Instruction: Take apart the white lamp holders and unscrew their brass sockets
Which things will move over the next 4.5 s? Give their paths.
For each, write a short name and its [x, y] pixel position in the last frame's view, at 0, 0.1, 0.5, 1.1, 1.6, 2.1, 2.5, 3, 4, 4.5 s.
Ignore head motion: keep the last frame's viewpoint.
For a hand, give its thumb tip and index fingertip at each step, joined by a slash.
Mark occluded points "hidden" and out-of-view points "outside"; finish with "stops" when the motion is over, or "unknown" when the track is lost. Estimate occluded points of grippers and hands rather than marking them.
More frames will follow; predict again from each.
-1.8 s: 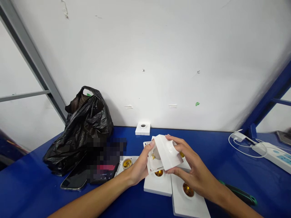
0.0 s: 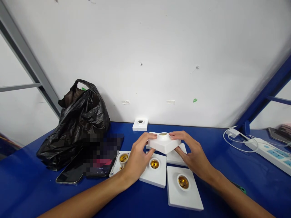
white lamp holder cover: [164, 142] [165, 142] [172, 137] [176, 134] stops
white lamp holder cover: [140, 124] [140, 124] [140, 124] [140, 124] [140, 124] [140, 124] [137, 120] [156, 138] [154, 150] [153, 147]
lamp holder base with brass socket: [121, 162] [121, 162] [121, 162] [126, 161] [147, 148] [133, 142] [127, 138] [140, 146] [139, 156] hidden
left hand: [154, 146]/[157, 142] [155, 146]/[158, 141] [157, 142]/[158, 135] [121, 174]/[132, 154] [149, 159]/[154, 134] [134, 129]/[137, 130] [125, 128]/[128, 128] [136, 135]/[142, 136] [148, 140]/[150, 141] [146, 141]/[147, 141]
right hand: [174, 145]/[170, 139] [173, 145]/[171, 138] [179, 141]/[174, 135] [190, 137]/[182, 135] [158, 141]/[154, 134] [146, 124]/[146, 122] [139, 124]/[140, 119] [154, 142]/[160, 145] [156, 147]/[163, 156] [153, 152]/[154, 136]

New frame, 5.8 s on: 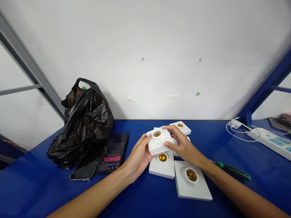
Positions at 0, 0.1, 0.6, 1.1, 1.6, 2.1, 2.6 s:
white lamp holder cover: [160, 140] [160, 140] [159, 139] [162, 136] [161, 135] [163, 134] [158, 137]
left hand: [152, 136]/[155, 134] [152, 136]/[154, 134] [155, 134]/[153, 132] [158, 135]/[156, 131] [155, 132]/[155, 129] [157, 133]/[158, 130] [155, 131]/[157, 133]
right hand: [162, 142]/[161, 130] [162, 141]/[161, 130] [165, 134]/[163, 127] [168, 132]/[164, 125] [168, 133]/[163, 128] [167, 135]/[166, 130] [165, 135]/[162, 130]

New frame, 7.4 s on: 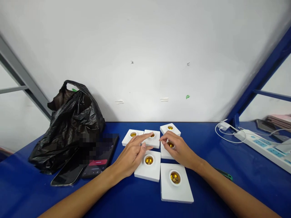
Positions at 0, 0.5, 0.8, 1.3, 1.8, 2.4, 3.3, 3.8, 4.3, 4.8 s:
white lamp holder cover: [170, 130] [170, 130] [168, 129] [168, 131] [163, 134] stops
white lamp holder cover: [176, 181] [176, 181] [176, 181] [176, 181] [176, 181] [176, 181] [176, 181] [177, 187] [171, 167] [170, 157]
white lamp holder with brass socket: [168, 149] [168, 149] [168, 149] [168, 149] [168, 150] [170, 152] [153, 157] [149, 149] [142, 153] [142, 153]
white lamp holder with brass socket: [148, 165] [148, 165] [148, 165] [144, 160] [144, 165] [144, 166] [132, 159] [121, 157] stops
green and black screwdriver: [224, 174] [224, 174] [224, 174] [224, 174] [224, 174] [224, 174] [224, 174] [224, 174] [224, 174] [210, 159]
left hand: [146, 145]/[156, 148] [153, 160]/[163, 160] [146, 159]/[160, 158] [148, 154]/[156, 148] [147, 157]/[155, 151] [149, 156]/[155, 150] [138, 146]/[149, 139] [159, 164]/[162, 163] [172, 189]/[169, 160] [172, 170]/[166, 150]
right hand: [163, 142]/[159, 143] [165, 141]/[162, 141] [172, 136]/[164, 134] [172, 135]/[165, 133] [163, 142]/[158, 137] [166, 145]/[163, 139] [155, 158]/[152, 151] [184, 195]/[174, 172] [178, 167]/[179, 154] [197, 154]/[203, 155]

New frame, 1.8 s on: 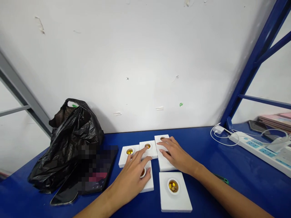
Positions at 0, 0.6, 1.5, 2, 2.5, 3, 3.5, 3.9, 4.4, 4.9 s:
white lamp holder cover: [174, 190] [174, 190] [174, 190] [176, 196] [169, 176] [169, 165] [171, 172] [174, 179] [165, 170] [156, 153]
white lamp holder with brass socket: [166, 159] [167, 160] [151, 166] [147, 159] [141, 164] stops
white lamp holder with brass socket: [143, 176] [144, 176] [132, 170] [121, 169] stops
green and black screwdriver: [221, 179] [221, 179] [221, 179] [221, 179] [221, 179] [208, 166] [175, 146] [174, 150] [173, 147] [181, 148]
left hand: [146, 167]/[153, 160] [148, 166]/[154, 159] [137, 157]/[148, 148] [157, 174]/[161, 172] [172, 199]/[167, 169] [171, 179]/[165, 159] [174, 202]/[167, 161] [177, 204]/[171, 171] [172, 188]/[167, 155] [157, 160]/[153, 144]
right hand: [160, 150]/[156, 146] [164, 154]/[160, 148] [153, 167]/[151, 160] [182, 204]/[173, 180] [176, 175]/[177, 162] [194, 161]/[199, 161] [170, 141]/[167, 146] [165, 146]/[164, 150] [170, 140]/[169, 151] [170, 148]/[178, 158]

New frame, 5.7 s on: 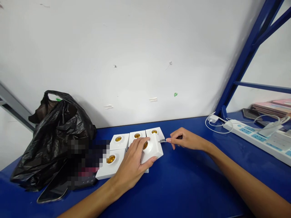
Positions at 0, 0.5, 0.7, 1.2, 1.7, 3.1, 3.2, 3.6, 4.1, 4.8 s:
white lamp holder cover: [155, 134] [155, 134] [155, 134] [155, 134] [155, 134] [155, 134] [155, 134] [155, 134] [159, 140] [157, 147]
white lamp holder cover: [151, 148] [153, 152] [154, 155] [156, 154] [155, 155] [162, 127] [164, 123] [158, 124] stops
green and black screwdriver: [175, 139] [176, 142] [176, 144] [184, 141] [197, 153] [197, 153] [197, 153] hidden hidden hidden
left hand: [152, 154]/[151, 140] [155, 160]/[154, 143] [159, 167]/[158, 146] [160, 163]/[156, 146] [160, 166]/[154, 149] [154, 156]/[154, 142] [156, 158]/[155, 145] [153, 157]/[154, 152] [152, 156]/[156, 148] [150, 159]/[153, 140]
right hand: [165, 141]/[175, 151] [165, 145]/[175, 154] [165, 151]/[177, 156] [176, 141]/[185, 144] [167, 169]/[154, 144] [169, 124]/[169, 126] [171, 122]/[171, 124] [164, 137]/[162, 130] [161, 148]/[163, 136] [156, 149]/[154, 135]

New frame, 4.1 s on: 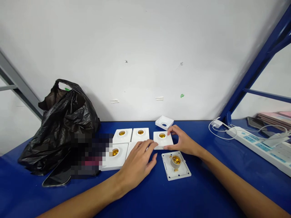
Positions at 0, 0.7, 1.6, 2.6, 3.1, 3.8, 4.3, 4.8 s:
white lamp holder cover: [163, 139] [161, 145] [157, 147] [157, 151] [161, 158] [159, 150] [158, 148] [156, 137]
green and black screwdriver: hidden hidden [184, 142] [192, 150] [191, 154] [192, 159] stops
left hand: [154, 154]/[159, 146] [153, 157]/[158, 139] [159, 159]/[154, 133] [156, 164]/[160, 135] [158, 172]/[169, 144] [161, 162]/[158, 139] [160, 156]/[157, 140] [151, 136]/[149, 128]
right hand: [164, 147]/[167, 135] [160, 147]/[159, 133] [179, 140]/[176, 137] [181, 149]/[173, 149] [184, 156]/[176, 157] [174, 154]/[165, 130] [168, 162]/[157, 135] [168, 155]/[160, 127]

